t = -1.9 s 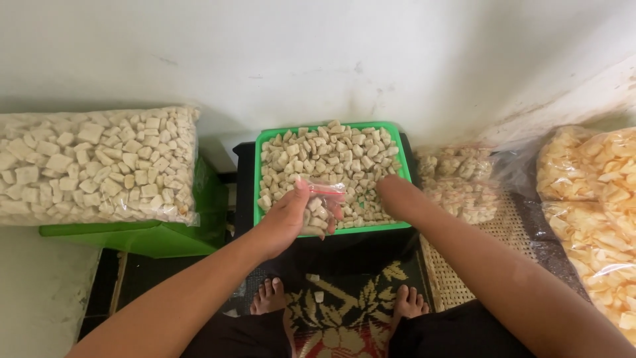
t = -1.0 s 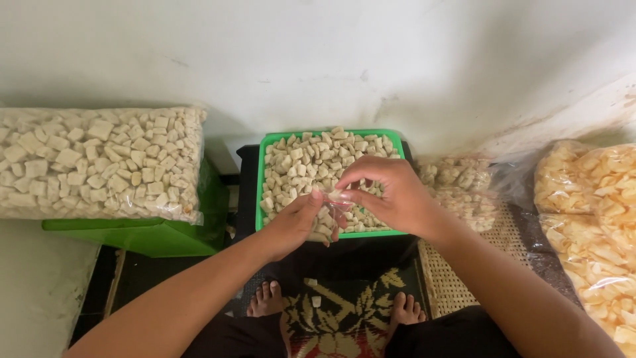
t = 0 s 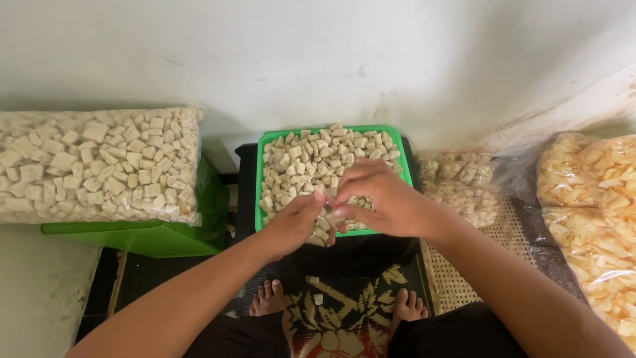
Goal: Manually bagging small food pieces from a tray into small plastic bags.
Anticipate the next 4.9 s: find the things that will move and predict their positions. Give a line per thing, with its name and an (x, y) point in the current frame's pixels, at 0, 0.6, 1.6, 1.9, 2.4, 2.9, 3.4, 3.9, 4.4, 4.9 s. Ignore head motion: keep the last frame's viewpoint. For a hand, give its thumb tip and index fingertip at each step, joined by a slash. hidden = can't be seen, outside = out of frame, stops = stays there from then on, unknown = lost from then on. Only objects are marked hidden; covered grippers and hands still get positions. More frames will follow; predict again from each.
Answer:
left hand: (323, 187)/(344, 213) (312, 177)/(347, 205) (311, 181)/(345, 209) (316, 184)/(344, 208) (310, 177)/(343, 199) (325, 186)/(345, 203) (321, 186)/(345, 201) (303, 173)/(344, 199) (308, 178)/(348, 205) (309, 180)/(343, 198)
right hand: (335, 208)/(335, 210) (358, 163)/(345, 168) (342, 187)/(330, 185) (329, 199)/(325, 200) (328, 195)/(326, 195) (342, 177)/(328, 172) (391, 194)/(376, 191) (382, 195)/(378, 193) (337, 191)/(332, 186) (326, 207)/(326, 204)

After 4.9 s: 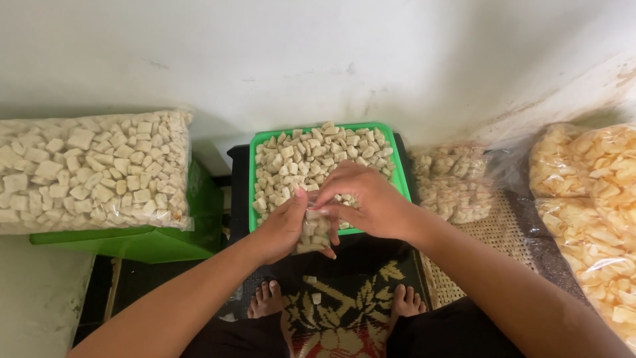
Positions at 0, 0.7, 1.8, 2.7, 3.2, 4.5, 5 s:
small clear zip bag: (315, 228) (313, 227) (310, 215) (307, 208) (310, 213) (312, 225) (310, 215)
left hand: (299, 183)/(335, 200) (298, 180)/(333, 197) (323, 202)/(330, 198) (290, 175)/(325, 192) (283, 175)/(330, 193) (306, 190)/(326, 208) (331, 239)/(334, 212)
right hand: (317, 209)/(316, 206) (320, 212)/(309, 211) (380, 189)/(373, 183) (368, 200)/(363, 200) (360, 170)/(354, 162) (324, 212)/(325, 208) (323, 205)/(319, 193)

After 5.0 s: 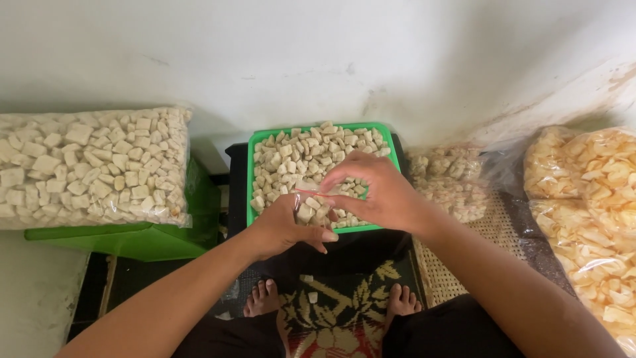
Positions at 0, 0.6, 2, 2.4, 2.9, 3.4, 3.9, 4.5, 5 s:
small clear zip bag: (313, 211) (311, 214) (326, 217) (329, 215) (460, 174) (490, 224) (464, 214) (473, 197) hidden
left hand: (333, 235)/(336, 209) (332, 239)/(335, 205) (314, 207)/(313, 205) (317, 205)/(314, 205) (449, 171)/(433, 170) (440, 166)/(429, 173) (395, 162)/(392, 172) (352, 204)/(352, 215) (271, 296)/(266, 283)
right hand: (326, 201)/(322, 189) (336, 212)/(309, 194) (336, 201)/(336, 201) (348, 199)/(355, 200) (426, 186)/(446, 162) (473, 228)/(486, 221) (451, 222)/(466, 219) (457, 259)/(451, 253) (460, 271)/(425, 262)

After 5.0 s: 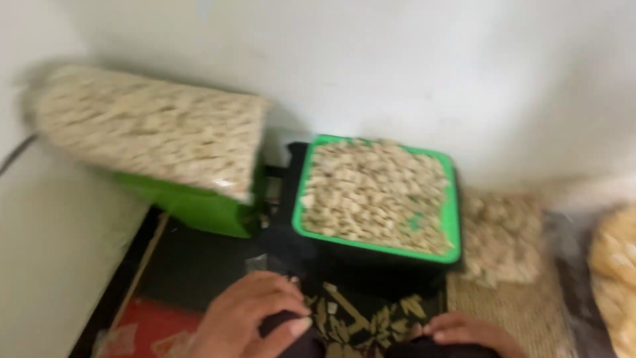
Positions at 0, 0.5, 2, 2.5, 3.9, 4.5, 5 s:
small clear zip bag: hidden hidden outside outside (364, 238) (362, 230) (363, 236)
left hand: (304, 323)/(300, 308) outside/(204, 357) outside outside/(164, 353) (386, 242)/(377, 235) (370, 248)/(380, 219) (373, 258)/(366, 247)
right hand: (470, 348)/(436, 329) (250, 351)/(220, 346) (284, 334)/(251, 311) (261, 343)/(230, 318) (374, 235)/(369, 228) (373, 237)/(364, 231) (373, 276)/(376, 270)

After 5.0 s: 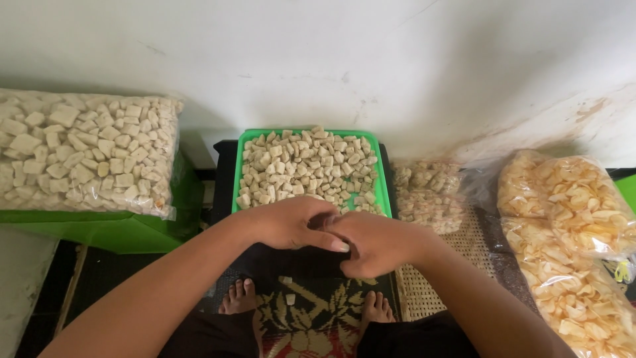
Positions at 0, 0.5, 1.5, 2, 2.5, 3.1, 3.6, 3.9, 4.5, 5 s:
small clear zip bag: (328, 225) (293, 162) (302, 171) (319, 184) (313, 171) (320, 179) (319, 185) (319, 189) (318, 192) (318, 182)
beige food cube: hidden hidden (343, 172) (327, 171) hidden hidden hidden hidden hidden hidden
left hand: (340, 247)/(334, 233) (309, 172)/(304, 155) (316, 183)/(310, 163) (344, 195)/(333, 175) (333, 184)/(319, 164) (336, 198)/(324, 175) (340, 208)/(325, 178) (325, 174)/(320, 174) (329, 181)/(321, 180) (327, 201)/(319, 181)
right hand: (345, 264)/(347, 257) (346, 172)/(336, 164) (345, 180)/(339, 165) (326, 179)/(325, 163) (375, 199)/(370, 192) (338, 177)/(334, 161) (325, 193)/(321, 195) (338, 179)/(330, 182) (329, 197)/(333, 191) (333, 193)/(332, 188)

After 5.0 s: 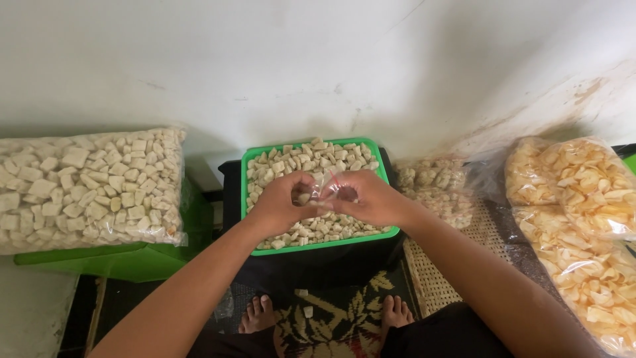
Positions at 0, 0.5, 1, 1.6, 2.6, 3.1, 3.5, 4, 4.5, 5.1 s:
small clear zip bag: (316, 195) (317, 215) (308, 216) (309, 201) (304, 295) (296, 300) (311, 229) (321, 213) (319, 214) (310, 202)
left hand: (324, 213)/(314, 194) (320, 180)/(336, 205) (312, 181)/(338, 205) (320, 193)/(323, 200) (305, 208)/(305, 210) (304, 212)/(301, 209) (326, 263)/(334, 211) (342, 246)/(336, 217) (337, 239)/(325, 216) (327, 216)/(324, 205)
right hand: (328, 204)/(327, 200) (324, 210)/(324, 202) (319, 216)/(316, 216) (312, 210)/(298, 207) (326, 315)/(328, 309) (300, 289)/(303, 298) (329, 232)/(327, 232) (334, 211)/(326, 200) (326, 220)/(328, 218) (344, 174)/(327, 167)

